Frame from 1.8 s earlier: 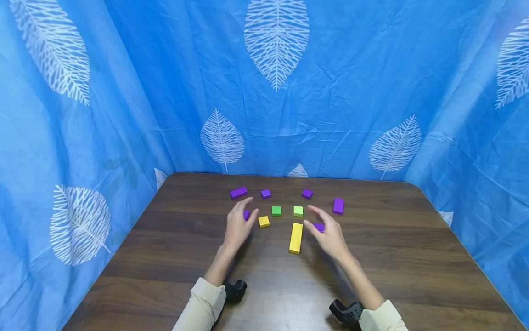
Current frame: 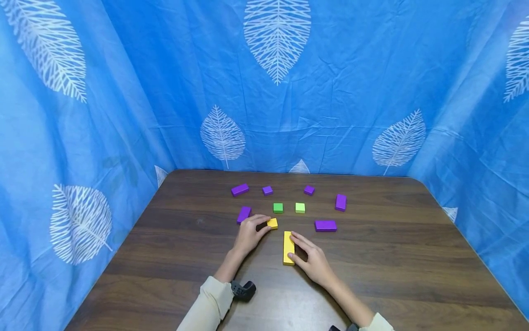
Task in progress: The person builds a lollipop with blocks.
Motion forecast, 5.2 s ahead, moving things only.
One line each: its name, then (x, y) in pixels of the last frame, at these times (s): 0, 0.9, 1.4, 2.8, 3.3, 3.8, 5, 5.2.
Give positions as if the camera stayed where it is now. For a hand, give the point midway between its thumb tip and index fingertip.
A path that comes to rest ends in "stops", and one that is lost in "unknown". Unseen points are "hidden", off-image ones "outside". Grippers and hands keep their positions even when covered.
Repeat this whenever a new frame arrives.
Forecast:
small yellow square block: (273, 223) (283, 226) (285, 229) stops
purple rectangular block: (244, 214) (244, 214) (244, 214) (244, 214) (244, 214) (245, 213) (265, 219) (265, 219)
left hand: (272, 224) (280, 225) (284, 228) (285, 227) (269, 214) (244, 211) (261, 223) (262, 223)

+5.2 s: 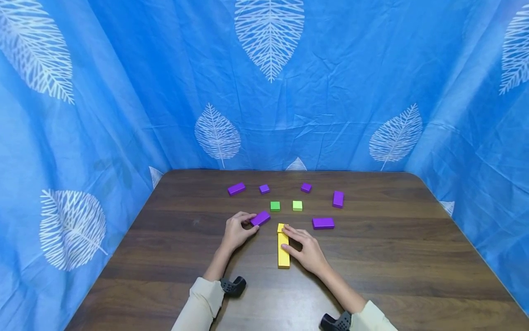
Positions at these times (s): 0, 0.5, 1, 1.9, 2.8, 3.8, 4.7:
purple rectangular block: (260, 219) (261, 219) (262, 219) (268, 218) (280, 219) stops
left hand: (258, 222) (259, 222) (259, 222) (265, 220) (275, 219) (277, 220) (275, 202)

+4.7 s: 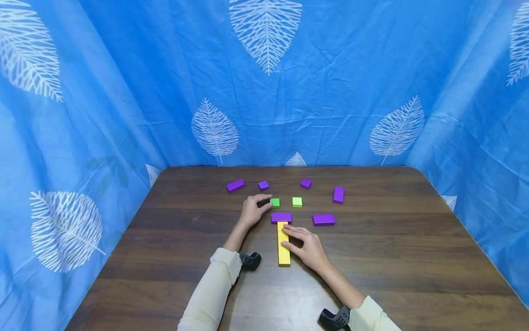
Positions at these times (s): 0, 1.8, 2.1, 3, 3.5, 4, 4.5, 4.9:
small purple square block: (264, 185) (264, 185) (264, 185) (264, 184) (275, 191) (285, 202) (286, 207) (285, 208)
left hand: (274, 199) (276, 205) (273, 201) (263, 184) (274, 191) (285, 203) (286, 206) (285, 207)

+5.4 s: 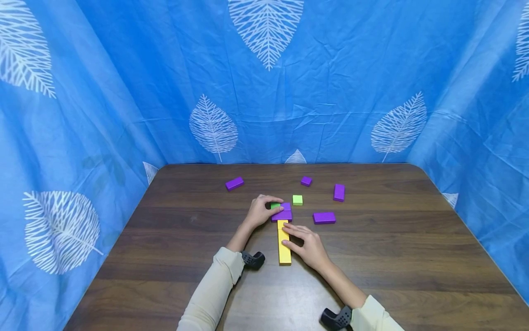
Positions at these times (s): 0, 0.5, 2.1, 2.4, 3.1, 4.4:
purple rectangular block: (235, 183) (235, 183) (241, 189) (255, 198) (257, 204) (261, 206)
left hand: (285, 205) (285, 205) (241, 190) (254, 200) (258, 201) (263, 205)

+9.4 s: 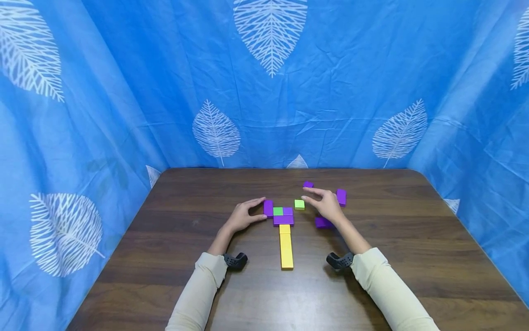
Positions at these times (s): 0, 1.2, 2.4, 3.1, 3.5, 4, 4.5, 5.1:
light green square block: (299, 204) (297, 202) (277, 202) stops
small purple square block: (308, 186) (308, 186) (308, 186) (308, 186) (308, 186) (308, 186) (307, 186) (291, 198)
right hand: (305, 195) (301, 202) (281, 202) (281, 202) (281, 200) (307, 179) (311, 185) (293, 198)

